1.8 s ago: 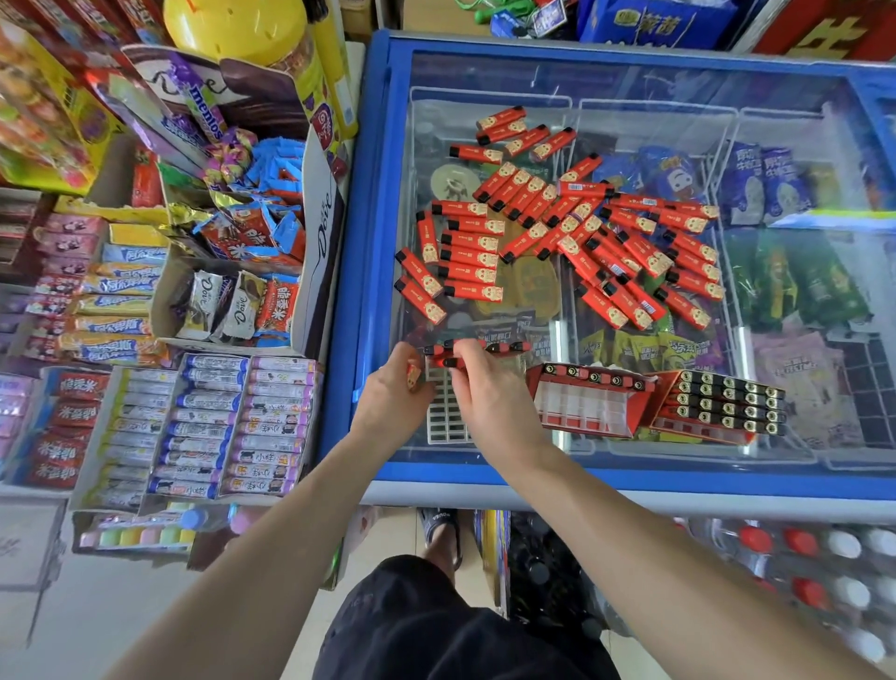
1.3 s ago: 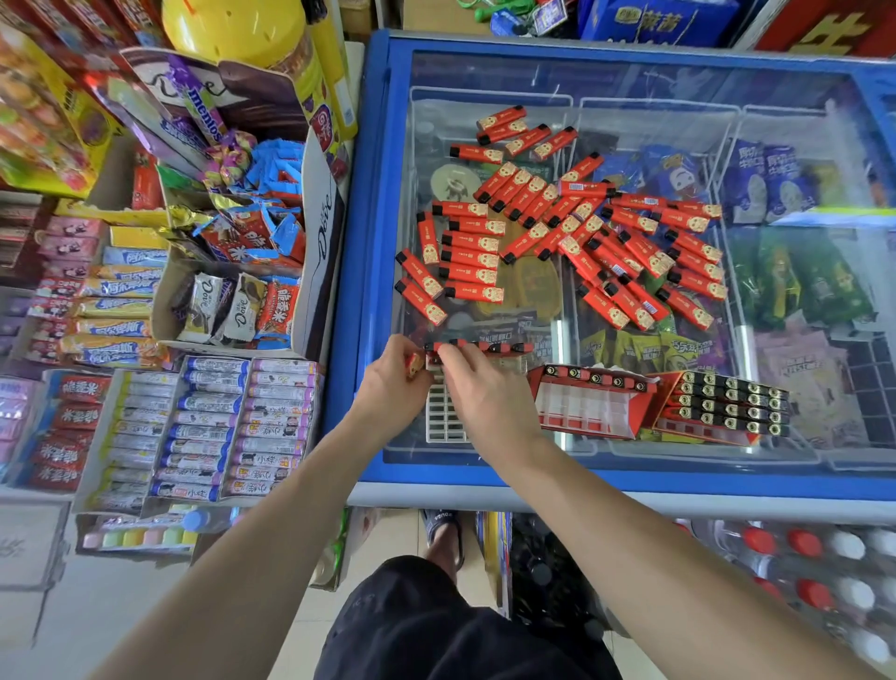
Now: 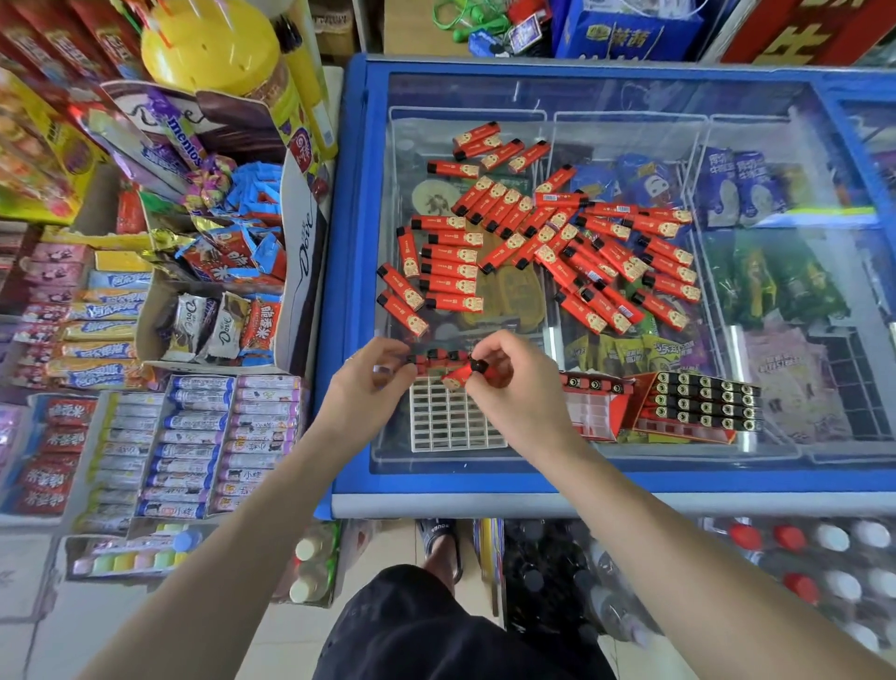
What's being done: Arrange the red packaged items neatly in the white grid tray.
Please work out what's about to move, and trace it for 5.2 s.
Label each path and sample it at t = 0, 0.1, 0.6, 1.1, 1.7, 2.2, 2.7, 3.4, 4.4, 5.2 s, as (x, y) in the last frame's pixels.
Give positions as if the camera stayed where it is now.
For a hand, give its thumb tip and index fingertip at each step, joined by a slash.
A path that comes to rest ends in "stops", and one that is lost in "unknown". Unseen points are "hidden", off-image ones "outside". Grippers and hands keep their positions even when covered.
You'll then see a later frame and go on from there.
red lighter with black cap: (466, 372) (457, 378) (435, 371) (431, 364) (438, 367) (438, 367) (438, 367) (438, 367) hidden hidden
bunch of red lighters: (403, 296) (403, 296) (403, 296) (403, 296) (403, 296) (407, 304) (419, 308) (408, 263) (438, 327) (376, 355)
bunch of red lighters: (451, 278) (451, 278) (451, 278) (451, 278) (451, 278) (437, 273) (438, 280) (476, 269) (478, 348) (486, 369)
left hand: (409, 363)/(409, 352) (409, 361)/(412, 352) (410, 358)/(411, 354) (414, 356)/(412, 354) (388, 322)/(403, 273) (387, 313)/(420, 239) (406, 314)/(413, 274) (436, 284)/(438, 279) (475, 333)/(469, 335) (406, 369)/(391, 361)
right hand: (472, 377)/(471, 365) (468, 384)/(466, 374) (457, 383)/(450, 370) (456, 385)/(444, 368) (457, 301)/(459, 260) (449, 320)/(449, 226) (443, 305)/(455, 249) (442, 268)/(451, 264) (473, 307)/(448, 318) (475, 355)/(467, 306)

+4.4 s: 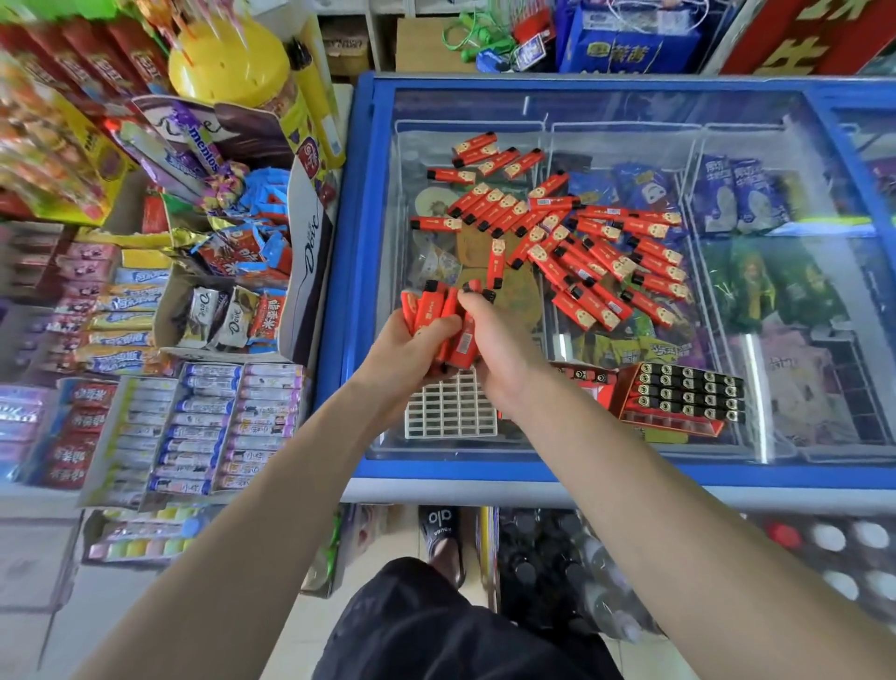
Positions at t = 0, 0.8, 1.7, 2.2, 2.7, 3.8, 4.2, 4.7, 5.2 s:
bunch of red lighters: (424, 311) (368, 340) (383, 327) (385, 326) (397, 314) (406, 313) (423, 319) (432, 322) (411, 320)
bunch of red lighters: (463, 334) (471, 354) (458, 354) (474, 360) (492, 367) (466, 349) (461, 331) (478, 341) (494, 348)
left hand: (460, 319)/(456, 323) (398, 355)/(385, 349) (407, 345)/(377, 331) (407, 344)/(379, 329) (418, 336)/(391, 320) (431, 335)/(404, 316) (463, 345)/(449, 331) (468, 338)/(457, 332) (439, 340)/(422, 331)
right hand: (458, 295)/(435, 305) (460, 340)/(454, 295) (463, 368)/(459, 353) (461, 366)/(457, 352) (499, 352)/(488, 326) (489, 374)/(473, 360) (466, 302)/(460, 298) (489, 319)/(492, 308) (504, 347)/(500, 339)

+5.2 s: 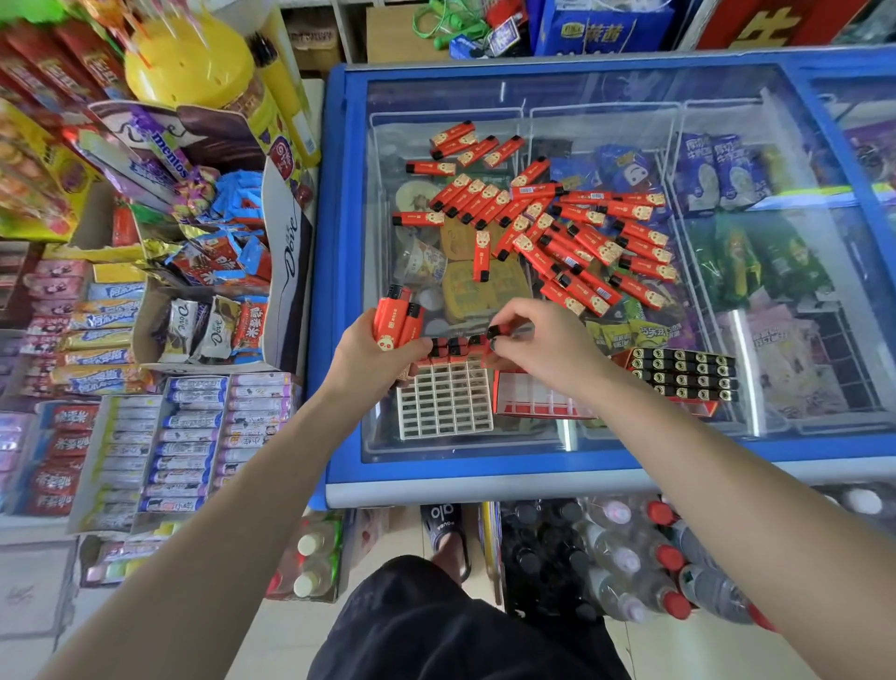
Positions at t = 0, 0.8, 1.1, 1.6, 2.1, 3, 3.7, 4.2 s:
bunch of red lighters: (398, 321) (405, 334) (410, 336) (413, 337) (354, 343) (358, 346) (370, 338) (360, 349)
red lighter with black cap: hidden (419, 363) (424, 360) (428, 363) (426, 343) (399, 357) hidden hidden
red lighter with black cap: hidden hidden hidden hidden hidden hidden (414, 338) (426, 357)
left hand: (428, 339)/(410, 331) (431, 333)/(425, 332) (436, 333)/(427, 335) (448, 343)/(434, 340) (370, 331)/(373, 348) (376, 340)/(375, 349) (411, 333)/(394, 351) (372, 334)/(381, 343)
right hand: (494, 342)/(490, 333) (490, 355)/(481, 341) (499, 353)/(488, 340) (461, 317)/(453, 316) (447, 327)/(445, 314) (419, 380)/(402, 363) (427, 321)/(415, 313) (438, 368)/(433, 360)

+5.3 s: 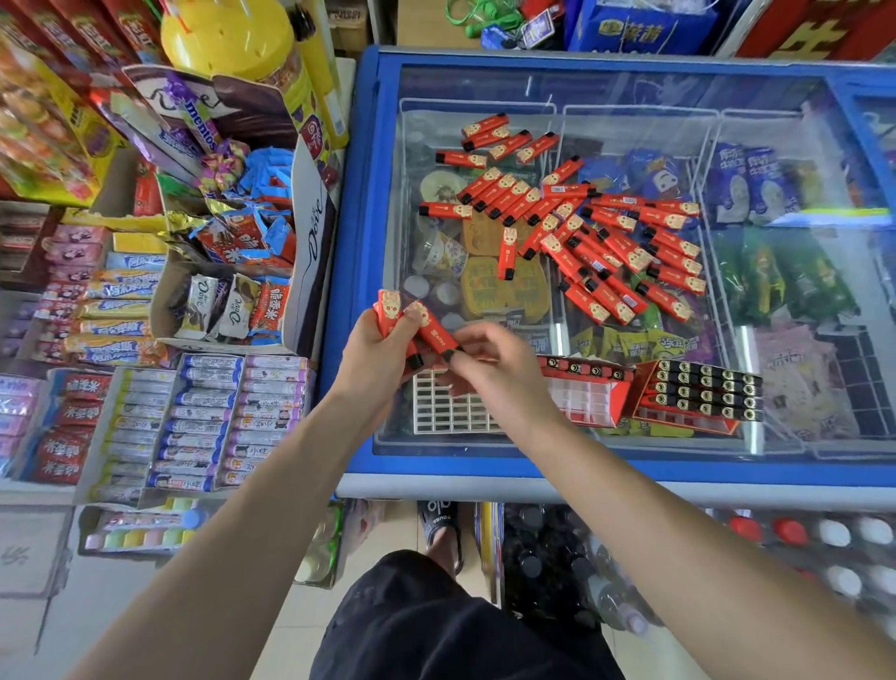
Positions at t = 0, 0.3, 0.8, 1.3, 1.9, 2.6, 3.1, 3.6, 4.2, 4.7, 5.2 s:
bunch of red lighters: (391, 317) (389, 321) (404, 336) (412, 327) hidden hidden hidden hidden hidden hidden hidden
red lighter with black cap: (434, 332) (483, 345) (457, 358) hidden hidden hidden hidden hidden hidden hidden hidden
red lighter with black cap: hidden hidden hidden hidden (484, 330) (474, 353) hidden hidden hidden hidden hidden
red lighter with black cap: hidden hidden hidden hidden (430, 325) (425, 341) (441, 337) (478, 315) (513, 353) hidden hidden
left hand: (416, 307)/(412, 322) (408, 320)/(397, 339) (425, 346)/(402, 344) (421, 330)/(420, 335) (464, 320)/(450, 327) (435, 355)/(429, 338) (444, 349)/(440, 332) (491, 325)/(462, 297) (466, 350)/(470, 334) stops
right hand: (449, 357)/(448, 343) (501, 343)/(491, 332) (474, 374)/(463, 364) (474, 357)/(466, 345) (496, 343)/(487, 328) (499, 373)/(484, 353) (498, 364)/(484, 341) (495, 348)/(497, 323) (524, 357)/(513, 343) (518, 363)/(511, 352) (510, 361)/(511, 360)

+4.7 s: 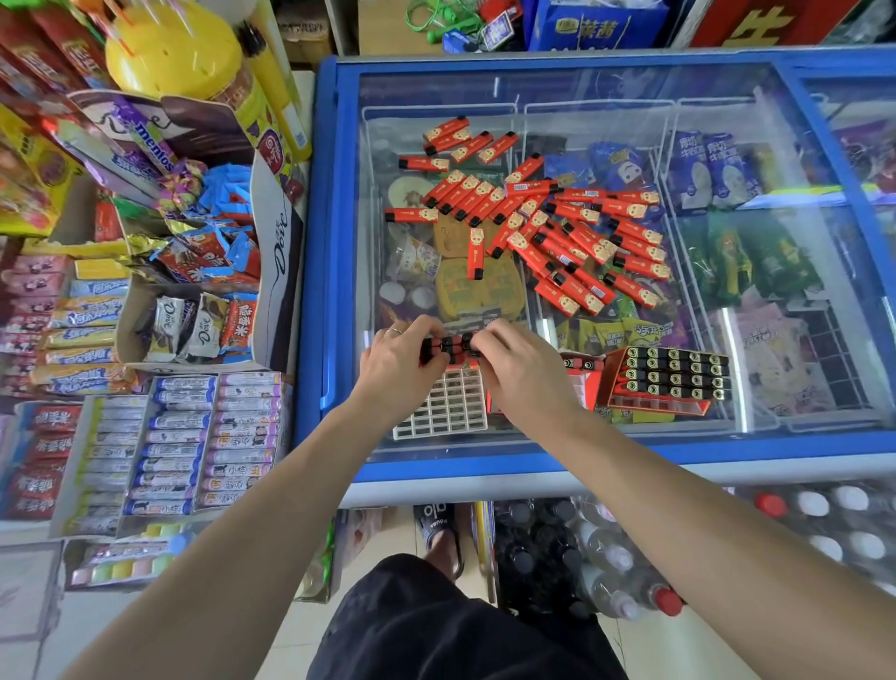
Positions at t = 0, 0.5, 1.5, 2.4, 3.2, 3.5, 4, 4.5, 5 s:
bunch of red lighters: hidden hidden (479, 247) (537, 293) (543, 249) (537, 266) (487, 218) (436, 246) (358, 294)
bunch of red lighters: hidden (572, 293) (556, 285) (581, 281) (573, 266) (560, 279) (565, 288) (494, 275) (434, 292)
left hand: (441, 353)/(440, 336) (442, 351)/(441, 335) (484, 267)/(462, 240) (527, 296)/(533, 280) (533, 250)/(538, 229) (519, 269)/(526, 248) (503, 238)/(496, 243) (468, 258)/(450, 258) (397, 313)/(386, 310)
right hand: (490, 361)/(481, 351) (482, 360)/(482, 359) (564, 306)/(578, 268) (572, 292)/(585, 278) (562, 283)/(563, 276) (547, 294)/(559, 288) (533, 282)/(541, 276) (457, 294)/(465, 278) (425, 305)/(423, 292)

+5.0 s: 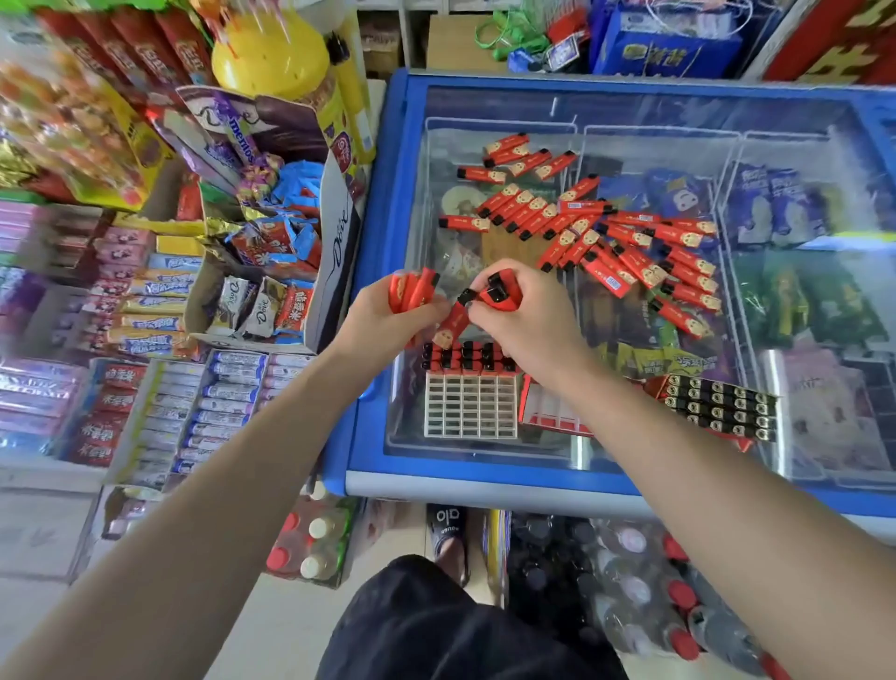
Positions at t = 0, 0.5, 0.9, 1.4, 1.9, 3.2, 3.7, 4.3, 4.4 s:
bunch of red lighters: (412, 292) (390, 368) (396, 370) (393, 361) (401, 362) (407, 360) (402, 359) (407, 364) (408, 364)
bunch of red lighters: (487, 297) (455, 387) (447, 389) (440, 387) (492, 367) (460, 390) (470, 384) (491, 383) (492, 384)
left hand: (445, 314)/(436, 310) (414, 377)/(401, 378) (422, 379)/(413, 379) (422, 361)/(410, 369) (430, 364)/(407, 373) (446, 366)/(413, 373) (431, 365)/(413, 368) (440, 374)/(417, 375) (439, 372)/(419, 373)
right hand: (475, 308)/(474, 296) (450, 395)/(446, 374) (456, 394)/(448, 380) (460, 397)/(451, 389) (462, 354)/(480, 366) (469, 393)/(458, 386) (473, 377)/(461, 353) (464, 371)/(469, 378) (469, 372)/(468, 378)

